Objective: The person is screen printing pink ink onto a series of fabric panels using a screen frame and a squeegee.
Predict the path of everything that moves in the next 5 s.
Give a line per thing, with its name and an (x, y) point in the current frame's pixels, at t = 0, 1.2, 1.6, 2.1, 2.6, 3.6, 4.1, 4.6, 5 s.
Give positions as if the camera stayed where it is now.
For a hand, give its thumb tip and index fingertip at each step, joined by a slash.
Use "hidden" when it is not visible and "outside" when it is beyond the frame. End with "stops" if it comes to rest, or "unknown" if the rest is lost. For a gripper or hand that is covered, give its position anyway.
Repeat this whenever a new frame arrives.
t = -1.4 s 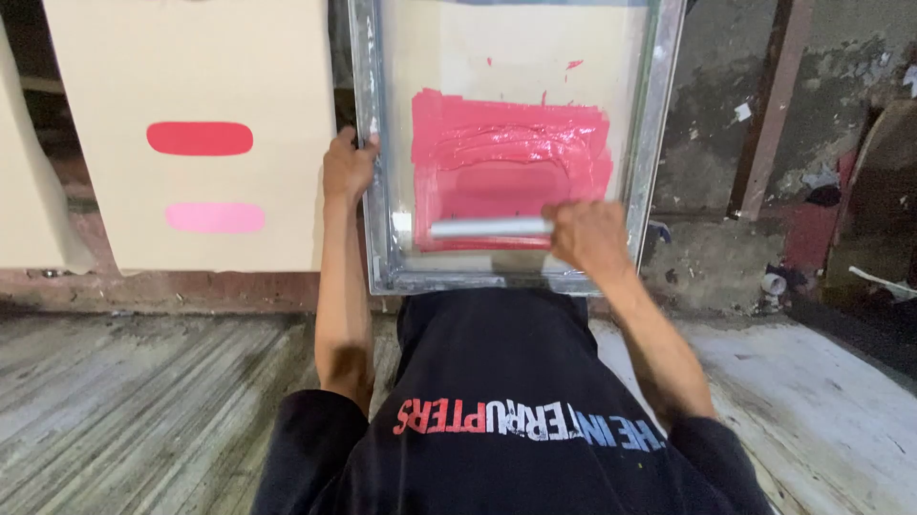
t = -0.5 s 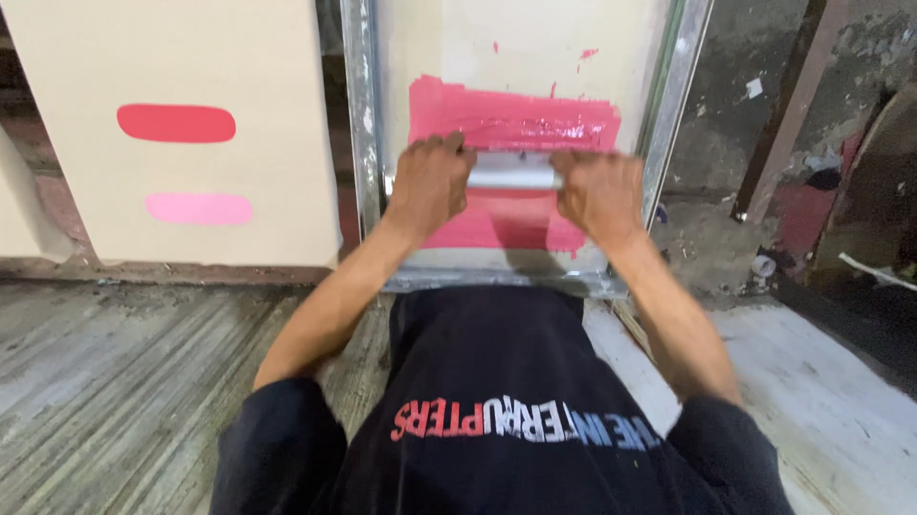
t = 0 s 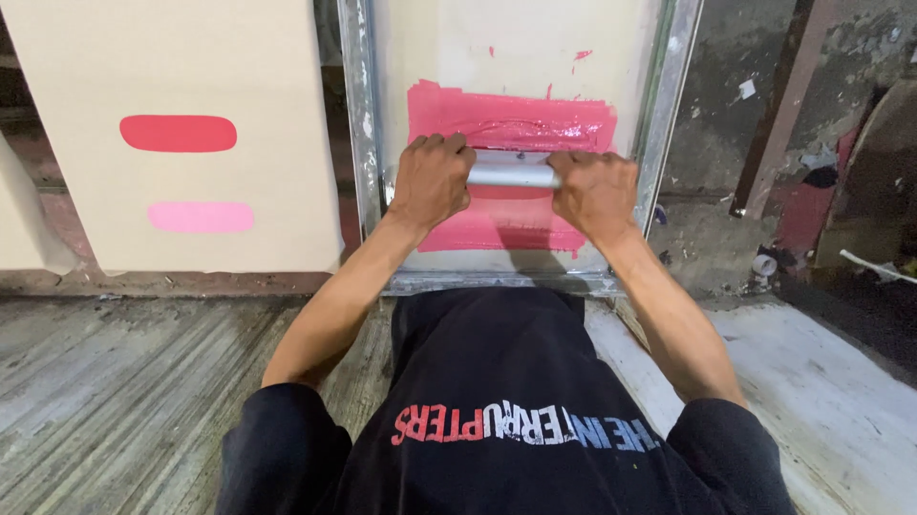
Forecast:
aluminium squeegee: (513, 172) (512, 146) (511, 145) (511, 150) (510, 164) (503, 193) (509, 187) (500, 206) (496, 269)
left hand: (449, 179)/(459, 171) (451, 151)/(453, 149) (448, 145)/(457, 144) (444, 158)/(453, 154) (439, 164)/(446, 169) (446, 213)/(451, 193) (443, 186)/(447, 189) (433, 208)/(443, 215) (443, 282)/(447, 268)
right hand: (573, 185)/(560, 172) (569, 139)/(570, 153) (587, 146)/(571, 162) (571, 148)/(571, 156) (570, 135)/(588, 161) (556, 209)/(555, 196) (571, 183)/(560, 185) (550, 194)/(551, 209) (545, 276)/(539, 271)

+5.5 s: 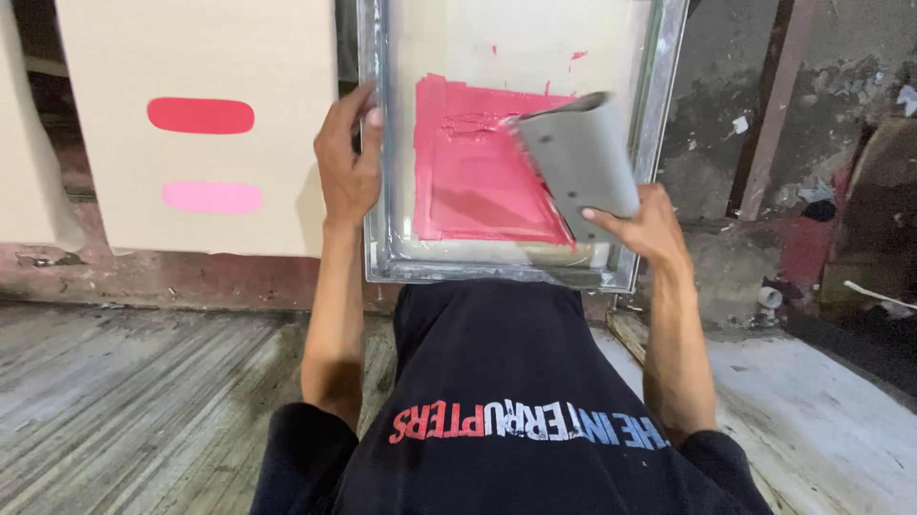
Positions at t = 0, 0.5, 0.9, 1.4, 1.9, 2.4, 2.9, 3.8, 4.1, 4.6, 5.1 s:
metal screen printing frame with pink ink: (512, 122) (513, 121) (510, 129) (432, 131) (377, 92) (390, 88) stops
aluminium squeegee: (576, 166) (656, 166) (624, 199) (546, 214) (406, 130) (331, 69) (275, 54) (314, 68) (314, 127) (324, 93) (310, 75)
left hand: (378, 107)/(375, 84) (371, 125)/(360, 121) (332, 141)/(339, 137) (213, 178)/(204, 160) (109, 95)/(102, 83) (149, 19)/(134, 39) outside (262, 75)/(262, 62) (259, 129)/(263, 122) (274, 123)/(271, 103) (251, 90)/(253, 81)
right hand: (590, 220)/(604, 213) (611, 204)/(632, 201) (576, 241)/(600, 227) (501, 265)/(528, 235) (357, 169)/(425, 162) (357, 108)/(366, 87) (320, 59)/(303, 47) (365, 91)/(363, 70) (365, 140)/(361, 129) (371, 113)/(368, 95) (354, 84)/(357, 80)

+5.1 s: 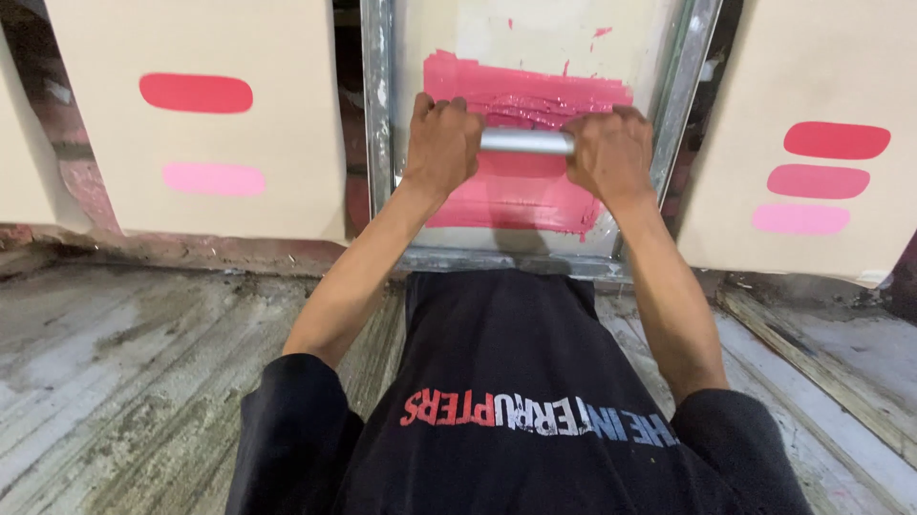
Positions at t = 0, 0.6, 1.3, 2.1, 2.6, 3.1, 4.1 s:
metal screen printing frame with pink ink: (527, 109) (527, 109) (546, 142) (526, 144) (526, 144) (520, 155) (544, 190)
aluminium squeegee: (526, 140) (507, 187) (645, 238) (527, 162) (518, 197) (616, 213) (678, 257)
left hand: (456, 150)/(462, 142) (446, 199)/(451, 191) (392, 154)/(376, 136) (453, 166)/(471, 160) (457, 203)/(472, 155) (356, 138)/(346, 131) (357, 177)/(353, 158)
right hand: (573, 153)/(577, 150) (550, 204)/(551, 189) (640, 287)/(672, 229) (592, 173)/(566, 159) (579, 209)/(576, 188) (593, 264)/(618, 225) (640, 304)/(667, 277)

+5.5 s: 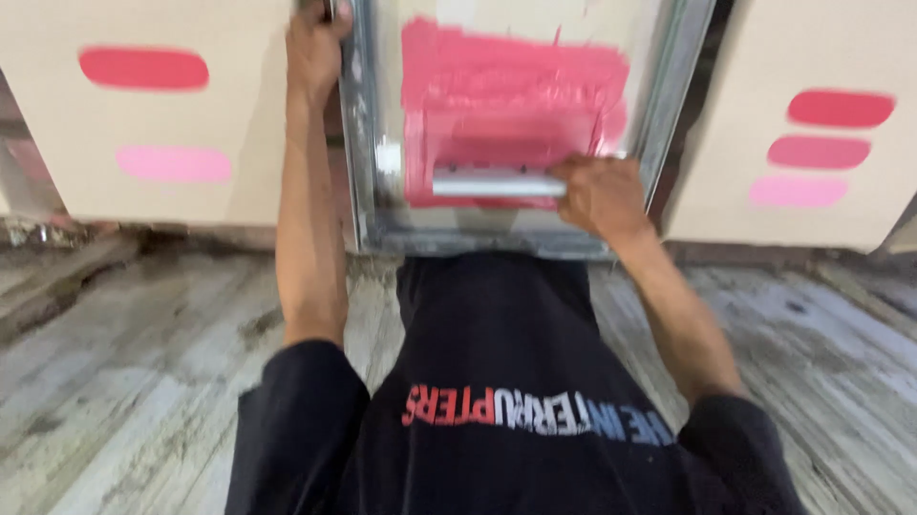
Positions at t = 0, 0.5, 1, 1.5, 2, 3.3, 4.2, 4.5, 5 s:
aluminium squeegee: (516, 180) (514, 178) (520, 101) (504, 149) (506, 96) (502, 120) (504, 127) (498, 181) (505, 122)
left hand: (347, 19)/(337, 34) (449, 189)/(456, 173) (438, 122)/(441, 113) (436, 170)/(439, 152) (433, 107)/(439, 94) (425, 125)/(432, 119) (431, 142)/(434, 133) (428, 196)/(432, 187) (418, 119)/(430, 127)
right hand: (560, 198)/(551, 173) (568, 201)/(562, 182) (579, 125)/(579, 109) (555, 173)/(558, 156) (569, 112)/(569, 100) (563, 123)/(560, 124) (565, 140)/(561, 126) (552, 197)/(552, 185) (569, 119)/(554, 120)

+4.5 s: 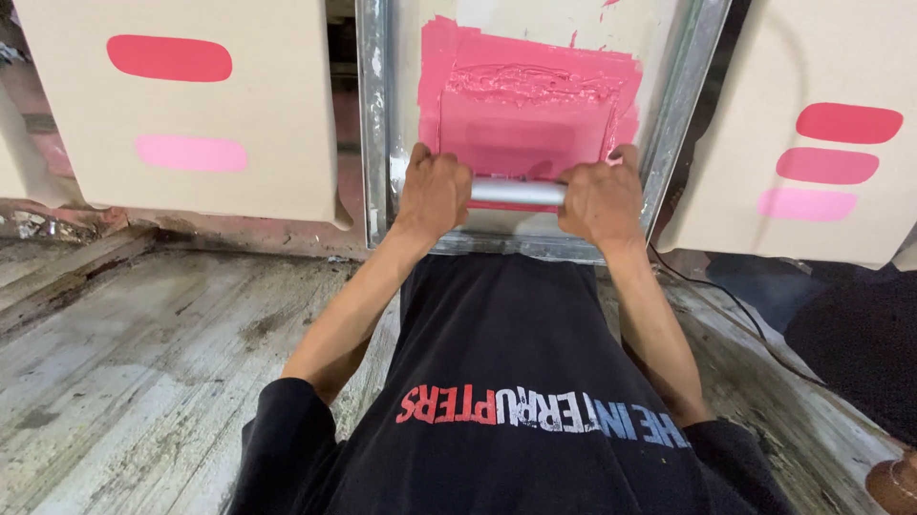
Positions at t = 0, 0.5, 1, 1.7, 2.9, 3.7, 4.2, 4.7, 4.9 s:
metal screen printing frame with pink ink: (530, 83) (530, 83) (530, 83) (536, 69) (305, 45) (361, 41) (375, 43) stops
aluminium squeegee: (517, 192) (528, 132) (543, 98) (652, 181) (203, 246) (156, 44) (195, 10) (197, 113) (184, 13)
left hand: (449, 203)/(453, 195) (445, 128)/(456, 136) (452, 102)/(465, 108) (365, 106)/(355, 105) outside outside (129, 47)/(122, 11) (139, 128)/(134, 111) (112, 38)/(105, 23)
right hand: (568, 209)/(569, 197) (590, 132)/(575, 132) (616, 109)/(596, 113) (628, 224)/(665, 192) (173, 301)/(221, 290) (192, 95)/(208, 58) (266, 28)/(274, 27) (248, 125)/(259, 114) (256, 39)/(255, 12)

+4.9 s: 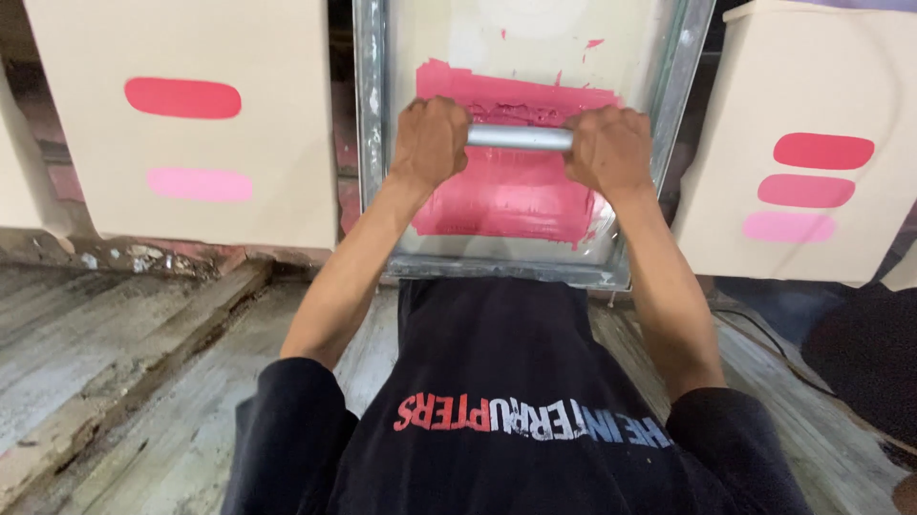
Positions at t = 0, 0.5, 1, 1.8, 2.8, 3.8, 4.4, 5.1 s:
metal screen printing frame with pink ink: (519, 114) (519, 114) (519, 114) (519, 114) (510, 150) (539, 146) (543, 190) (552, 204)
aluminium squeegee: (520, 136) (507, 205) (514, 144) (500, 282) (596, 303) (727, 236) (603, 238) (563, 267)
left hand: (450, 151)/(455, 142) (431, 204)/(443, 213) (445, 149)/(450, 145) (451, 297)/(443, 277) (287, 206)/(298, 200) (411, 198)/(381, 186) (413, 172)/(398, 179) (490, 283)/(491, 269)
right hand: (576, 155)/(575, 135) (556, 211)/(548, 196) (560, 160)/(567, 147) (543, 303)/(555, 285) (552, 338)/(586, 310) (679, 274)/(707, 261) (626, 277)/(649, 269) (581, 277)/(580, 269)

